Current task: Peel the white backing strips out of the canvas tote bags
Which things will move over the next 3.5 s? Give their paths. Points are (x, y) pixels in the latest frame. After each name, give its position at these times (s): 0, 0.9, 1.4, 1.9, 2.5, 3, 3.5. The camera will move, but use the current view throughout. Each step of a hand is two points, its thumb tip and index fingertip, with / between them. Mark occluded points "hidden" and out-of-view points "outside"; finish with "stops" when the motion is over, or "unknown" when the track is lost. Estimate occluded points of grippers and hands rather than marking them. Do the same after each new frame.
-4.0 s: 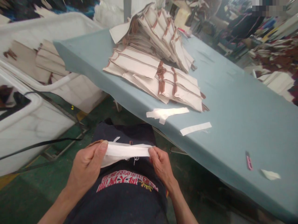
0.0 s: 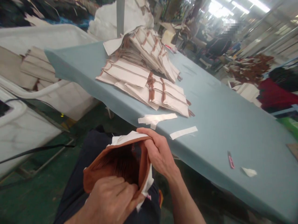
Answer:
cream canvas tote bag with brown lining: (120, 168) (128, 162) (130, 154) (119, 146) (120, 153) (119, 153) (115, 155)
white backing strip: (127, 138) (136, 137) (135, 135) (128, 139) (121, 142) (115, 139) (113, 141)
left hand: (140, 191)/(131, 206) (140, 184)/(133, 199) (129, 149)/(135, 154) unknown
right hand: (146, 139)/(134, 132) (150, 137)/(143, 134) (151, 146)/(141, 140) (139, 143)/(139, 135) (146, 125)/(148, 116) (147, 123)/(147, 115) (133, 144)/(133, 129)

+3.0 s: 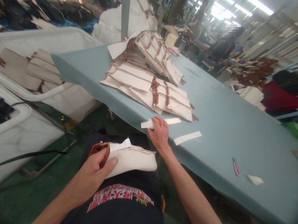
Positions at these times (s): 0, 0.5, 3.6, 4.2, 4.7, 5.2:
cream canvas tote bag with brown lining: hidden hidden (141, 49) (127, 77) (145, 153) (117, 160)
right hand: (151, 127)/(151, 119) (139, 150)/(139, 135) (147, 57)/(146, 61) (166, 80)/(161, 78) (167, 153)/(165, 162) (147, 172)/(138, 167)

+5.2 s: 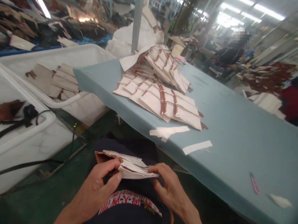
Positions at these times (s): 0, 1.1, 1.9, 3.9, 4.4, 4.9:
cream canvas tote bag with brown lining: (128, 166) (123, 166) (120, 177) hidden (126, 178) (138, 187)
white backing strip: (197, 147) (197, 147) (197, 147) (207, 144) (171, 153) (144, 171)
left hand: (119, 170)/(122, 165) (127, 178)/(127, 186) (121, 162)/(122, 175) unknown
right hand: (156, 181)/(148, 175) (128, 175)/(133, 179) (124, 169)/(122, 172) (195, 143)/(193, 149) (183, 136)/(170, 140) (163, 160)/(162, 164)

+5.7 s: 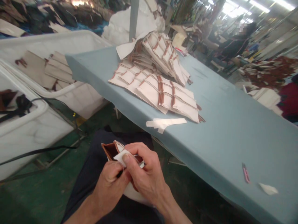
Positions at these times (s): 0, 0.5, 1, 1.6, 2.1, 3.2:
cream canvas tote bag with brown lining: (125, 171) (114, 178) (115, 174) (117, 168) (115, 168) (116, 164)
white backing strip: (125, 158) (126, 164) (138, 187) (132, 171) (125, 170) hidden
left hand: (133, 162)/(134, 178) (110, 174)/(106, 189) unknown
right hand: (124, 153)/(121, 160) (128, 154)/(128, 166) (134, 171)/(136, 181) (129, 159)/(133, 166) (124, 159)/(129, 166) unknown

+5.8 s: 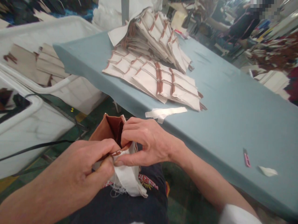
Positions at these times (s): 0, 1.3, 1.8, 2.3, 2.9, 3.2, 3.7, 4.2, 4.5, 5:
cream canvas tote bag with brown lining: (120, 149) (120, 157) (118, 157) (121, 158) (126, 157) (125, 159) (124, 161) (130, 162) (126, 161) (121, 165)
white backing strip: (128, 177) (125, 180) (124, 181) (128, 180) (134, 182) (133, 182) (133, 183) (137, 186) (138, 187) (133, 189)
left hand: (112, 156)/(109, 167) (114, 155)/(118, 158) (112, 154)/(117, 156) (115, 159)/(124, 154) (117, 161)/(132, 153) (119, 161)/(133, 151) (117, 163)/(130, 154) (119, 149)/(122, 165) (123, 150)/(112, 169) (123, 161)/(113, 172)
right hand: (112, 160)/(129, 155) (121, 155)/(123, 156) (119, 155)/(124, 159) (118, 157)/(125, 157) (121, 161)/(131, 157) (126, 158)/(130, 157) (126, 148)/(130, 157) (124, 163)/(135, 163) (129, 158)/(134, 164) (123, 162)/(126, 167)

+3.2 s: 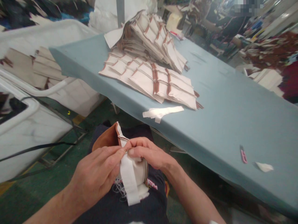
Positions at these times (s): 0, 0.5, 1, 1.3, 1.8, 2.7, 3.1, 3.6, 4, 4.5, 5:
cream canvas tote bag with brown lining: (121, 158) (120, 160) (126, 160) (122, 159) (118, 164) (117, 165) (119, 167) (121, 161) (122, 160) (123, 159) (123, 157)
white backing strip: (129, 180) (129, 181) (132, 184) (133, 185) (129, 187) (127, 190) (128, 193) (134, 189) (135, 190) (134, 186) (132, 183)
left hand: (115, 160)/(129, 150) (114, 162)/(126, 153) (115, 148)/(118, 164) (119, 149)/(108, 168) (119, 160)/(110, 172) (120, 169)/(98, 178) (121, 166)/(100, 181) (132, 164)/(116, 178) (123, 164)/(109, 180) (119, 158)/(110, 174) (119, 155)/(106, 173)
right hand: (123, 157)/(126, 156) (121, 147)/(127, 156) (119, 160)/(130, 161) (124, 156)/(130, 162) (118, 160)/(122, 165) (122, 167)/(125, 172) (123, 169)/(124, 173) (129, 162)/(130, 168) (124, 160)/(129, 165) (125, 158)/(126, 160) (129, 152)/(129, 158)

